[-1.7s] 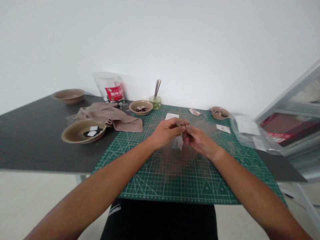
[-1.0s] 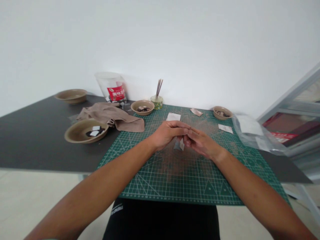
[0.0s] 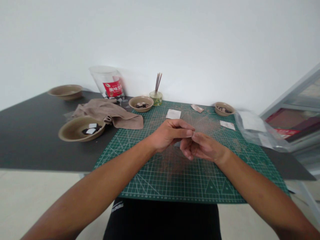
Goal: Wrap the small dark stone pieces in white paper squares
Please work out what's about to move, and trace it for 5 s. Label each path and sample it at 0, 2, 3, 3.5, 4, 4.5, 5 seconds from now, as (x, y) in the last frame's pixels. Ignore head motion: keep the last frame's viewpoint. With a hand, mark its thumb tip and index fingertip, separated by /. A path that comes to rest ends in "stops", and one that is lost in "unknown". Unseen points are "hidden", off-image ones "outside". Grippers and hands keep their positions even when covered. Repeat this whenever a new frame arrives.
empty-looking tan bowl: (66, 92) hidden hidden hidden (72, 100) stops
right hand: (192, 133)/(182, 150) (191, 121)/(186, 127) (191, 120)/(185, 128) (191, 120)/(185, 128) (191, 120)/(185, 128) (194, 118)/(188, 123) (187, 138)/(184, 128)

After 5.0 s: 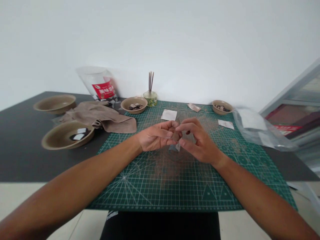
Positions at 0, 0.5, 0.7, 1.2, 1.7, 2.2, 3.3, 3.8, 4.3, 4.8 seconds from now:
small dark stone piece: (176, 135) (179, 133) (179, 125) (185, 123) (181, 127) (178, 130) (177, 131) (180, 137) (182, 132) (189, 130)
left hand: (173, 135)/(178, 128) (177, 129)/(178, 127) (178, 125)/(178, 125) (181, 131)/(183, 120) (180, 132)/(183, 124) (181, 133)/(182, 127) (177, 134)/(176, 131) (179, 140)/(180, 136) (180, 138)/(184, 129) (182, 145)/(186, 134)
right hand: (181, 141)/(177, 131) (178, 141)/(177, 130) (185, 127)/(182, 122) (189, 122)/(183, 123) (185, 125)/(178, 128) (180, 129)/(177, 134) (184, 143)/(173, 145) (185, 145)/(181, 144) (187, 131)/(180, 132) (190, 130)/(188, 129)

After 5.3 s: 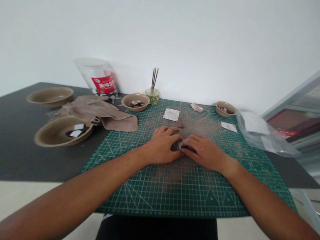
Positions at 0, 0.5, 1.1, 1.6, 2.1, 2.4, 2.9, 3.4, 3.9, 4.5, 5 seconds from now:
white paper square with gray side: (180, 145) (180, 148) (180, 153) (180, 156) (181, 154) (181, 154) (180, 155) (180, 156) (182, 155) (183, 154) (187, 140)
small dark stone piece: (182, 146) (183, 148) (182, 154) (181, 151) (185, 159) (185, 159) (184, 150) (181, 157) (187, 157) (190, 136) (204, 123)
left hand: (183, 153)/(182, 143) (179, 154)/(181, 149) (180, 159)/(180, 152) (179, 160)/(178, 151) (179, 161)/(179, 150) (179, 162)/(179, 150) (179, 161)/(179, 149) (180, 162)/(178, 150) (179, 162)/(179, 149) (181, 155)/(188, 150) (181, 142)/(180, 144)
right hand: (183, 151)/(182, 149) (187, 152)/(184, 154) (185, 159)/(184, 161) (186, 157)/(184, 159) (186, 160)/(186, 164) (186, 160)/(186, 163) (187, 157)/(187, 160) (186, 159)/(186, 162) (186, 159)/(187, 162) (192, 137)/(193, 137) (206, 124)/(206, 124)

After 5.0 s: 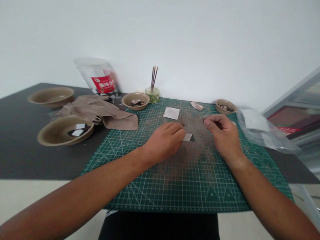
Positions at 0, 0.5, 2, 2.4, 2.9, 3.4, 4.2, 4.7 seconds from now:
white paper square with gray side: (187, 137) (186, 145) (185, 150) (185, 148) (182, 149) (184, 150) (186, 150) (184, 153)
small dark stone piece: (204, 120) (194, 128) (185, 144) (188, 146) (183, 154) (182, 145) (189, 147) (180, 147)
left hand: (181, 139)/(181, 142) (186, 155)/(183, 153) (179, 156)/(178, 144) stops
right hand: (206, 121)/(206, 122) (197, 130)/(197, 130) (186, 149)/(185, 151) (188, 150)/(187, 153) (186, 153)/(186, 156) (185, 150)/(184, 151) (188, 150)/(187, 152) (185, 149)/(184, 151)

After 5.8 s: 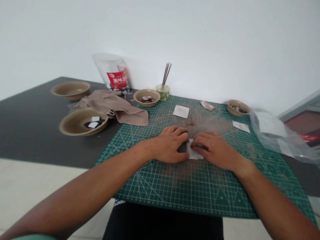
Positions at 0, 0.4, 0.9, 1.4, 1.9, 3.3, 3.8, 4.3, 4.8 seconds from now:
small dark stone piece: (191, 146) (196, 144) (193, 150) (191, 143) (195, 152) (200, 149) (194, 155) (191, 142) (199, 146)

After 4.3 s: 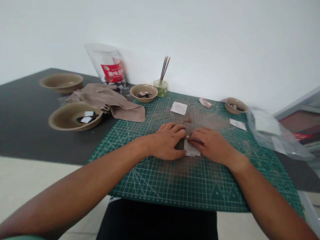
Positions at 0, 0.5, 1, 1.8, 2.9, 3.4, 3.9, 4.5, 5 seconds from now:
small dark stone piece: (189, 139) (196, 143) (192, 152) (191, 150) (189, 151) (190, 141) (198, 143) (192, 146) (197, 142)
right hand: (194, 145)/(193, 147) (196, 147)/(196, 150) (192, 151)/(193, 154) (193, 149)/(192, 151) (192, 150)/(192, 152) (195, 145)/(195, 147) (198, 147)/(198, 150) stops

